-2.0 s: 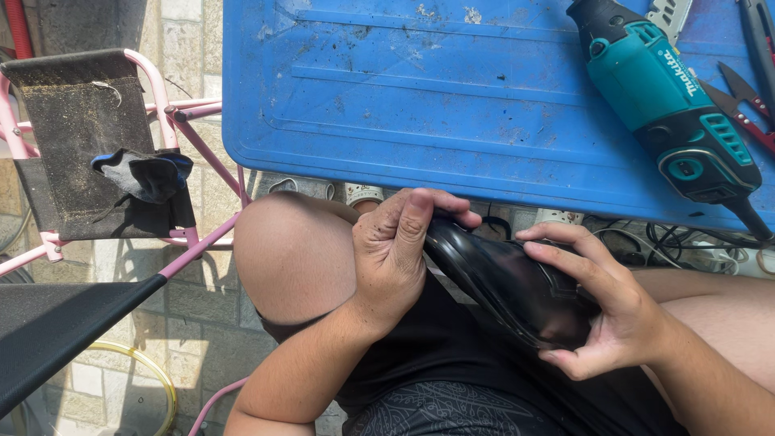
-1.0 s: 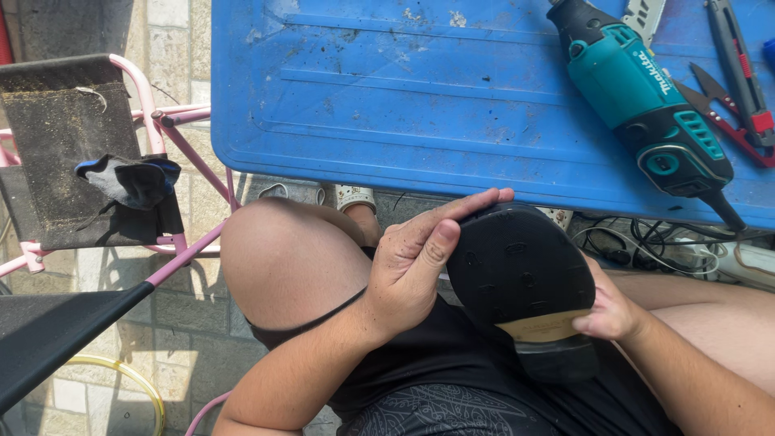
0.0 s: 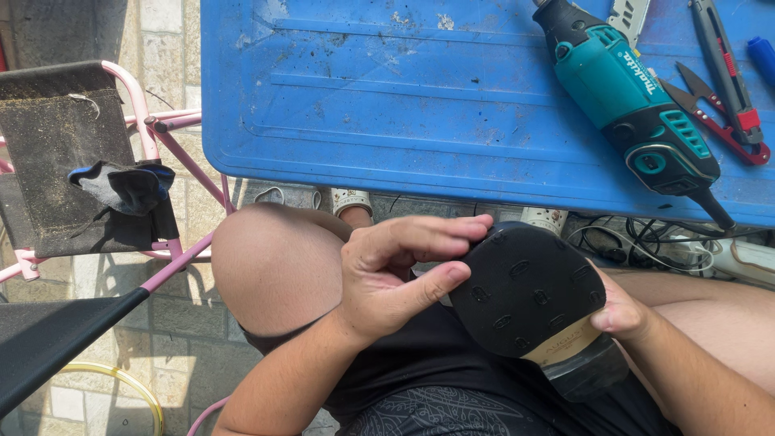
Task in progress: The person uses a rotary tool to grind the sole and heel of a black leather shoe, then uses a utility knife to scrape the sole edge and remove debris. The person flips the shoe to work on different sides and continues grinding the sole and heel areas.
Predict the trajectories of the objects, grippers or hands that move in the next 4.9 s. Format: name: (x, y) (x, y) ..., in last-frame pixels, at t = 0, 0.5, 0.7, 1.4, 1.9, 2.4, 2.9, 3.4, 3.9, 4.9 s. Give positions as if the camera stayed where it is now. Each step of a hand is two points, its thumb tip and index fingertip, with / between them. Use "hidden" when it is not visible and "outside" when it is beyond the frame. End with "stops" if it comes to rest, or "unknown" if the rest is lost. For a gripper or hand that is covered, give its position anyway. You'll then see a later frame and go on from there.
black leather loafer with red lining: (539, 305) (531, 317) (537, 314) (559, 296) (558, 294) (553, 296) (524, 293) (525, 281) (534, 259) (535, 258)
left hand: (464, 273)/(465, 251) (456, 250)/(458, 249) (456, 247)/(464, 242) (496, 298)/(476, 196) (509, 306)/(465, 184) (526, 317)/(438, 165) (458, 240)/(429, 162) (456, 314)/(426, 242) (424, 306)/(374, 235) (443, 316)/(382, 250)
right hand: (583, 321)/(522, 240) (585, 324)/(505, 265) (592, 321)/(516, 252) (606, 273)/(503, 247) (598, 263)/(502, 262) (577, 255)/(500, 285) (562, 279)/(517, 237) (605, 347)/(566, 232) (603, 341)/(665, 227) (592, 319)/(656, 244)

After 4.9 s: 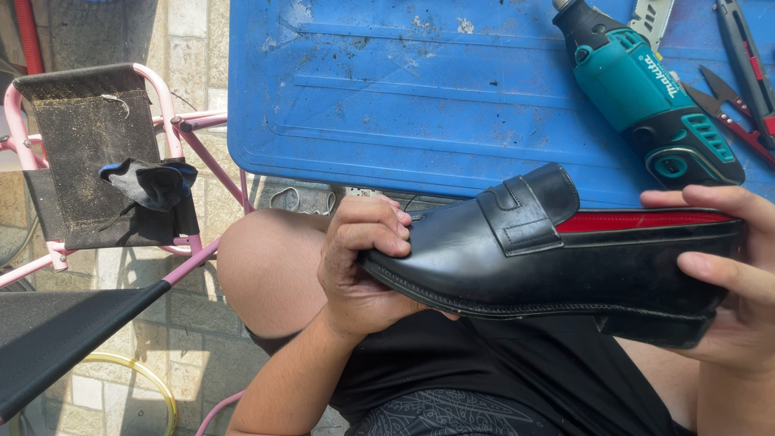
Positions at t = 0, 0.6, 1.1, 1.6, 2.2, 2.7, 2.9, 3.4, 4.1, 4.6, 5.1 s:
black leather loafer with red lining: (551, 260) (555, 253) (561, 228) (584, 234) (425, 226) (426, 237) (415, 237) (435, 262) (451, 271) (456, 275) (458, 277)
grey and red snap-off utility knife: (747, 70) (747, 70) (747, 70) (747, 70) (747, 70) (739, 39) (731, 35) (654, 202) (567, 246) (558, 253) (558, 253)
left hand: (456, 315)/(398, 247) (451, 304)/(399, 268) (462, 301)/(353, 165) (425, 255)/(381, 172) (386, 245)/(421, 172) (410, 207)/(421, 171) (421, 201)/(430, 178) (471, 240)/(457, 209) (494, 322)/(458, 250) (499, 334)/(462, 256) (502, 336)/(461, 260)
right hand: (607, 324)/(676, 248) (592, 297)/(683, 259) (637, 278)/(653, 248) (645, 278)/(685, 324) (512, 358)/(560, 374) (712, 58)/(739, 30) (722, 47)/(743, 13) (643, 220)/(644, 173) (556, 278)/(555, 237) (555, 289)/(546, 244) (556, 290)/(542, 247)

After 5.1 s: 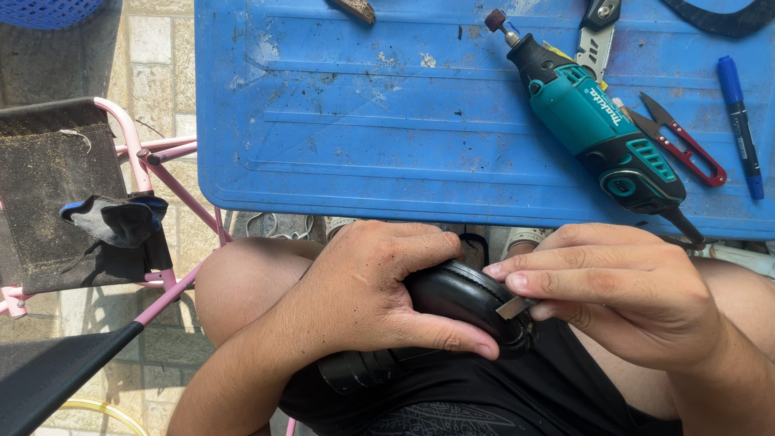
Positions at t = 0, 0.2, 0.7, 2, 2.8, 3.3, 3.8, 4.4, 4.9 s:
black leather loafer with red lining: (438, 303) (438, 303) (439, 299) (446, 299) (443, 293) (446, 294) (447, 296) (450, 298) (454, 304)
grey and red snap-off utility knife: (523, 303) (522, 302) (524, 305) (536, 294) (547, 296) (542, 295) stops
left hand: (484, 359)/(440, 285) (484, 358)/(436, 285) (487, 350)/(441, 282) (494, 349)/(449, 278) (492, 343)/(449, 271) (497, 344)/(455, 271) (496, 346)/(454, 272) (500, 349)/(461, 273) (506, 356)/(464, 282)
right hand: (531, 309)/(515, 271) (529, 304)/(513, 270) (530, 295)/(513, 265) (539, 290)/(523, 257) (547, 295)/(533, 262) (542, 295)/(524, 265) stops

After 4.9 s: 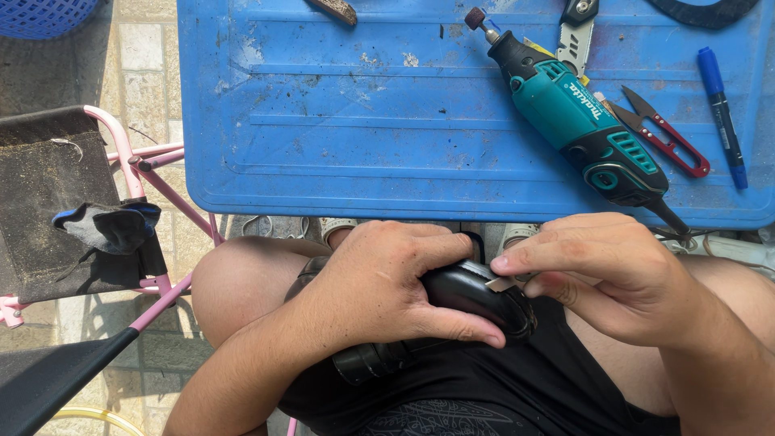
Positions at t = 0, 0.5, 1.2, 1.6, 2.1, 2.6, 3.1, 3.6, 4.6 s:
grey and red snap-off utility knife: (511, 282) (532, 290) (526, 286) (530, 284) (526, 282) (526, 284) (556, 266) (533, 284) (519, 285)
left hand: (494, 350)/(452, 278) (492, 347)/(454, 272) (494, 346)/(452, 274) (494, 339)/(451, 267) (495, 340)/(458, 266) (502, 345)/(457, 275) (511, 340)/(449, 281) stops
right hand: (528, 290)/(505, 262) (548, 298)/(524, 267) (542, 293)/(522, 265) (545, 293)/(524, 263) (542, 287)/(519, 257) (545, 289)/(522, 268) (562, 275)/(537, 245) (553, 293)/(529, 263) (542, 291)/(518, 265)

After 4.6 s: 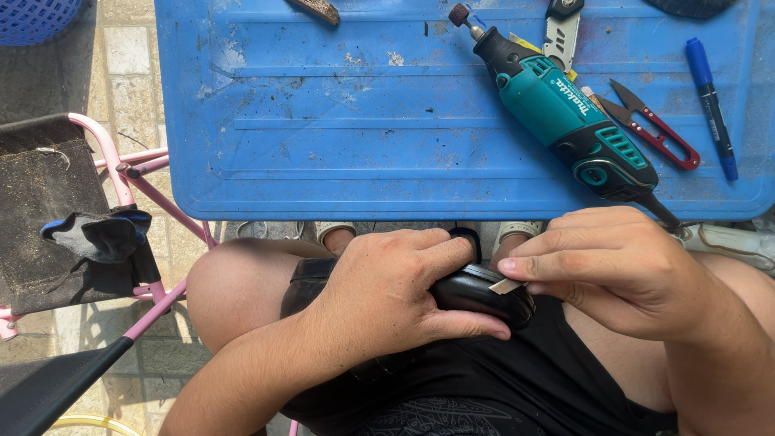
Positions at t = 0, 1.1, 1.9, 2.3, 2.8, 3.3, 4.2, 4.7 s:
right hand: (534, 290)/(510, 264) (534, 289)/(507, 263) (536, 286)/(507, 261) (530, 282)/(501, 260) (550, 290)/(516, 263) (537, 293)/(505, 272) (548, 289)/(511, 270) (539, 292)/(508, 276)

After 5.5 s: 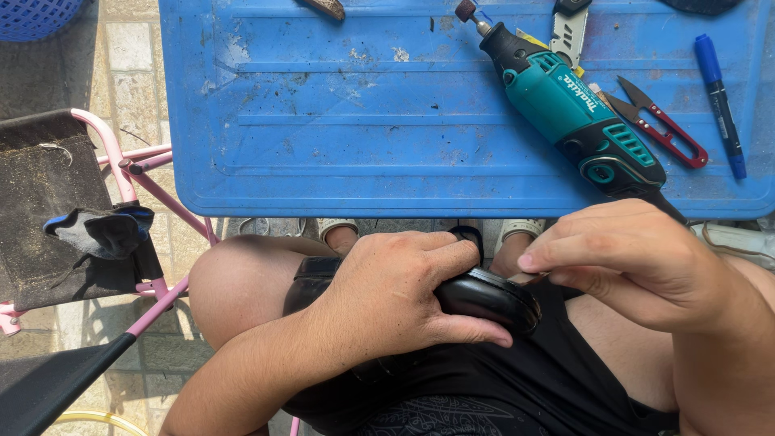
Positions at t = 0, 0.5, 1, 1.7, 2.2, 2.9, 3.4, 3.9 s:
black leather loafer with red lining: (451, 303) (439, 295) (420, 276) (419, 276) (420, 277) (421, 278) (423, 275) (407, 244)
grey and red snap-off utility knife: (533, 277) (542, 276) (517, 266) (521, 235) (513, 264) (531, 254) (513, 243) (529, 256)
left hand: (504, 347)/(447, 285) (487, 337)/(433, 269) (465, 318)/(432, 252) (463, 318)/(434, 248) (468, 317)/(435, 248) (468, 321)/(436, 254) (470, 317)/(437, 249) (384, 173)/(398, 154)
right hand: (548, 278)/(526, 258) (561, 275)/(537, 260) (529, 273)/(516, 247) (534, 252)/(527, 230) (531, 271)/(510, 251) (539, 268)/(515, 241) (527, 250)/(513, 228) (490, 277)/(486, 208)

